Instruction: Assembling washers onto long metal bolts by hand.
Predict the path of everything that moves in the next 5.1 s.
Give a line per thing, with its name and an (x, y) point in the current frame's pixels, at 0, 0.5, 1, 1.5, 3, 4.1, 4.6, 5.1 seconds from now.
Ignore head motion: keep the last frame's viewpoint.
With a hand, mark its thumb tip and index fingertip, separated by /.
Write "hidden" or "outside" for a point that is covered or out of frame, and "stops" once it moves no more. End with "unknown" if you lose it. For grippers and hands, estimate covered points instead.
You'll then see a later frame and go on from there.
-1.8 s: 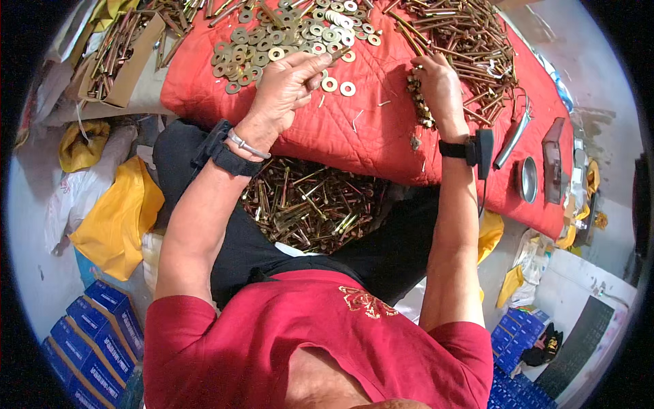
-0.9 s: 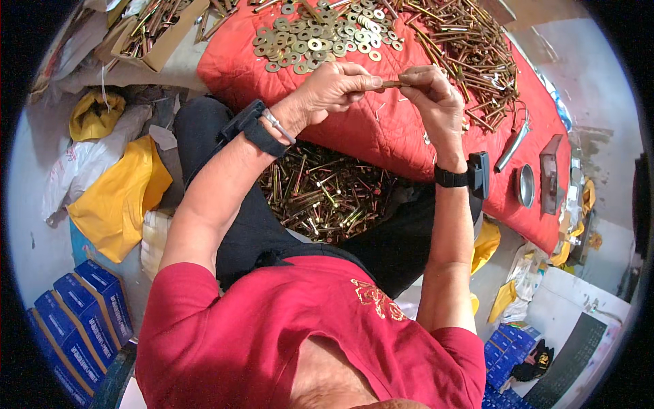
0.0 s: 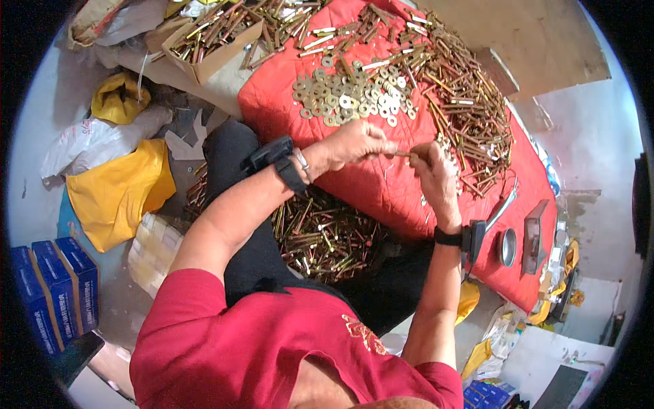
brass anchor sleeve: hidden hidden hidden hidden hidden (369, 87) (364, 121) (379, 129)
long brass bolt: hidden hidden hidden hidden hidden (424, 143) (393, 143) (394, 145)
left hand: (394, 148)/(386, 158) (393, 144)/(389, 148) (391, 149)/(387, 151) (390, 151)/(386, 155) (388, 144)/(383, 151) (370, 84)/(378, 82) (365, 111)/(370, 114) (373, 125)/(379, 124)
right hand: (414, 158)/(417, 152) (413, 146)/(410, 149) (411, 151)/(410, 154) (412, 146)/(419, 129) (405, 147)/(405, 129) (430, 150)/(424, 144) (393, 144)/(394, 141) (397, 148)/(396, 142)

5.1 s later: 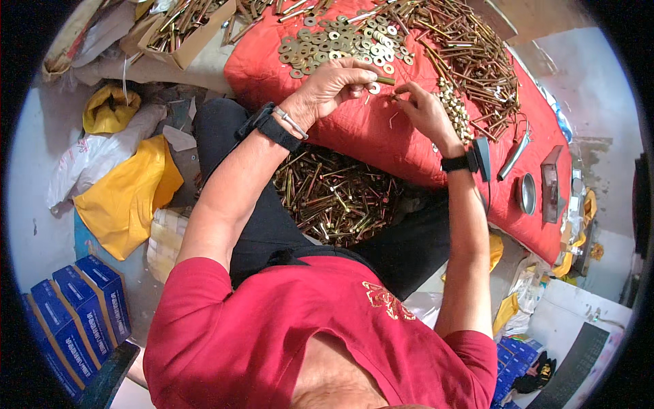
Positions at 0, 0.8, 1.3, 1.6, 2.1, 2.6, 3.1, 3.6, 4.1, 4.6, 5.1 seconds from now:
brass anchor sleeve: (377, 79) (380, 86) (381, 67) (398, 94) (408, 108) (410, 103) (408, 105) (403, 101) (400, 109) (401, 111) (395, 139)
long brass bolt: (396, 96) (395, 96) (394, 104) (394, 109) (399, 112) (396, 107) (396, 106) (393, 102) (391, 110) (393, 111) (389, 134)
flat metal washer: (393, 97) hidden hidden (395, 115) hidden hidden hidden hidden hidden hidden hidden
small brass cone nut: hidden hidden hidden hidden (444, 80) (429, 99) (426, 105) (419, 100) (416, 116) (413, 133) (410, 149)
left hand: (370, 75)/(376, 74) (379, 80)/(381, 83) (387, 80)/(387, 79) (397, 102)/(404, 102) (403, 116)/(408, 112) (397, 103)/(399, 115) (396, 103)/(395, 114) (393, 100)/(395, 112) (395, 107)/(395, 117) (394, 107)/(390, 118) (397, 120)/(391, 129)
right hand: (400, 99)/(397, 92) (397, 83)/(400, 81) (395, 79)/(385, 68) (435, 90)/(438, 84) (443, 88)/(442, 84) (429, 102)/(432, 90) (431, 98)/(433, 108) (425, 93)/(431, 67) (419, 98)/(425, 74) (413, 101)/(417, 79) (439, 102)/(437, 93)

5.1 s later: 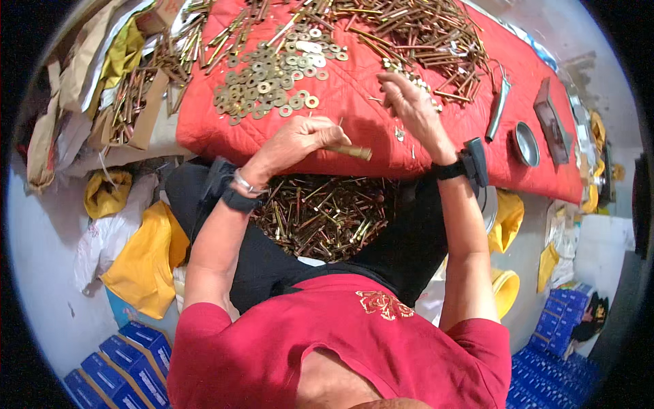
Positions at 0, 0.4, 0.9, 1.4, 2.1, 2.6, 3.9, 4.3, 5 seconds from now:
brass anchor sleeve: hidden hidden hidden (250, 33) (287, 84) (283, 92) (306, 98) (311, 99) (320, 107)
long brass bolt: hidden hidden (418, 74) (328, 77) (333, 76) (338, 78) (361, 86) (340, 106) (338, 115)
brass anchor sleeve: hidden hidden hidden hidden hidden hidden (282, 78) (289, 80) (305, 80)
left hand: (339, 132)/(341, 140) (256, 17)/(240, 17) (254, 29)/(250, 22) (246, 33)/(251, 38) (278, 81)/(297, 78) (274, 88)/(278, 91) (292, 90)/(297, 92) (299, 92)/(304, 94) (307, 96)/(311, 100)
right hand: (384, 91)/(382, 81) (452, 101)/(457, 98) (423, 82)/(419, 69) (330, 77)/(330, 73) (335, 80)/(333, 74) (340, 72)/(339, 68) (362, 87)/(356, 78) (347, 109)/(339, 100) (337, 113)/(333, 110)

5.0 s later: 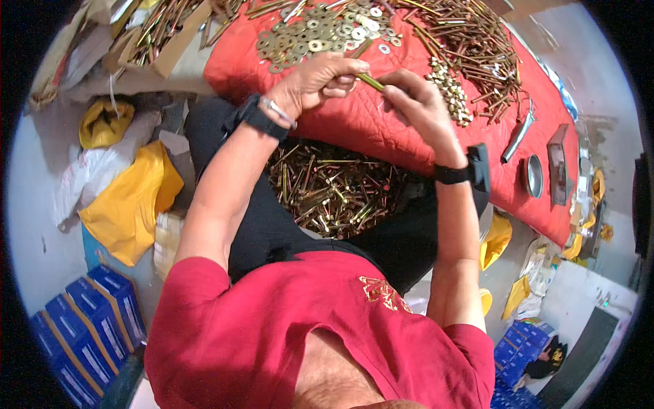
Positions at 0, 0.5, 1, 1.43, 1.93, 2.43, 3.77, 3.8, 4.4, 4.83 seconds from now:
brass anchor sleeve: (368, 80) (346, 60) (383, 53) (392, 82) (369, 55) (352, 68) (367, 79) (364, 80) stops
long brass bolt: (385, 92) (384, 86) (382, 80) (371, 79) (357, 77) (340, 80) (352, 84) (351, 85) (347, 86) (345, 85)
brass anchor sleeve: (361, 50) (326, 33) (372, 52) (363, 48) (352, 43) (339, 48) (355, 57) stops
left hand: (359, 65)/(360, 71) (331, 41)/(346, 45) (384, 64)/(387, 61) (382, 85)/(390, 78) (366, 51)/(374, 62) (353, 56)/(361, 71) (366, 72)/(365, 85) stops
right hand: (386, 90)/(380, 86) (370, 36)/(373, 32) (398, 62)/(392, 47) (382, 83)/(386, 65) (421, 64)/(421, 53) (431, 55)/(429, 51) (395, 65)/(397, 66) (394, 65)/(396, 58) (388, 70)/(397, 70) (390, 66)/(397, 78)

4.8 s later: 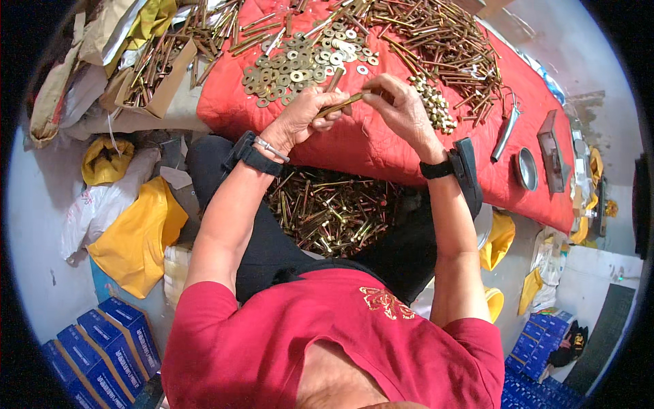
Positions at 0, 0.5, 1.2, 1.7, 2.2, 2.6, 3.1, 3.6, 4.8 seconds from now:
brass anchor sleeve: (334, 81) (332, 81) (308, 72) (311, 73) (332, 84) (350, 112) (325, 92) (339, 84) (348, 93)
long brass bolt: hidden hidden (349, 101) (361, 99) (365, 82) (366, 116) (330, 105) (328, 97) (339, 98)
flat metal washer: hidden hidden (342, 98) (363, 104) (364, 109) (365, 116) (331, 109) hidden hidden
left hand: (343, 96)/(346, 107) (345, 93)/(352, 97) (315, 69)/(315, 66) (309, 69)/(315, 66) (321, 78)/(325, 82) (347, 115)/(349, 119) (316, 76)/(333, 86) (330, 84)/(334, 89) (344, 91)/(344, 98)
right hand: (369, 87)/(377, 97) (409, 58)/(409, 56) (352, 102)/(354, 97) (360, 99)/(358, 89) (370, 84)/(366, 74) (372, 113)/(363, 106) (385, 61)/(382, 57) (382, 78)/(378, 68) (363, 76)/(362, 54)

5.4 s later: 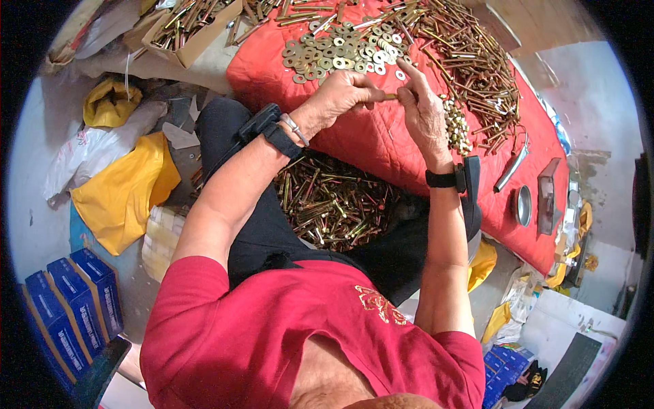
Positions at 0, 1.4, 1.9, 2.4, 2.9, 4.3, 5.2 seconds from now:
brass anchor sleeve: hidden hidden hidden (335, 46) (356, 69) (381, 107) (371, 72)
brass anchor sleeve: hidden hidden hidden (318, 42) hidden (361, 64) (333, 51)
long brass bolt: hidden hidden (411, 76) (379, 94) (381, 97) (399, 118) (385, 92)
left hand: (382, 93)/(380, 99) (295, 19)/(292, 11) (316, 12)/(308, 12) (331, 46)/(334, 44) (352, 62)/(361, 62) (375, 96)/(377, 101) (360, 55)/(367, 59)
right hand: (398, 88)/(404, 65) (448, 79)/(448, 76) (416, 84)/(412, 79) (381, 91)/(383, 89) (387, 98)/(387, 98) (402, 120)/(395, 112) (451, 98)/(445, 89)

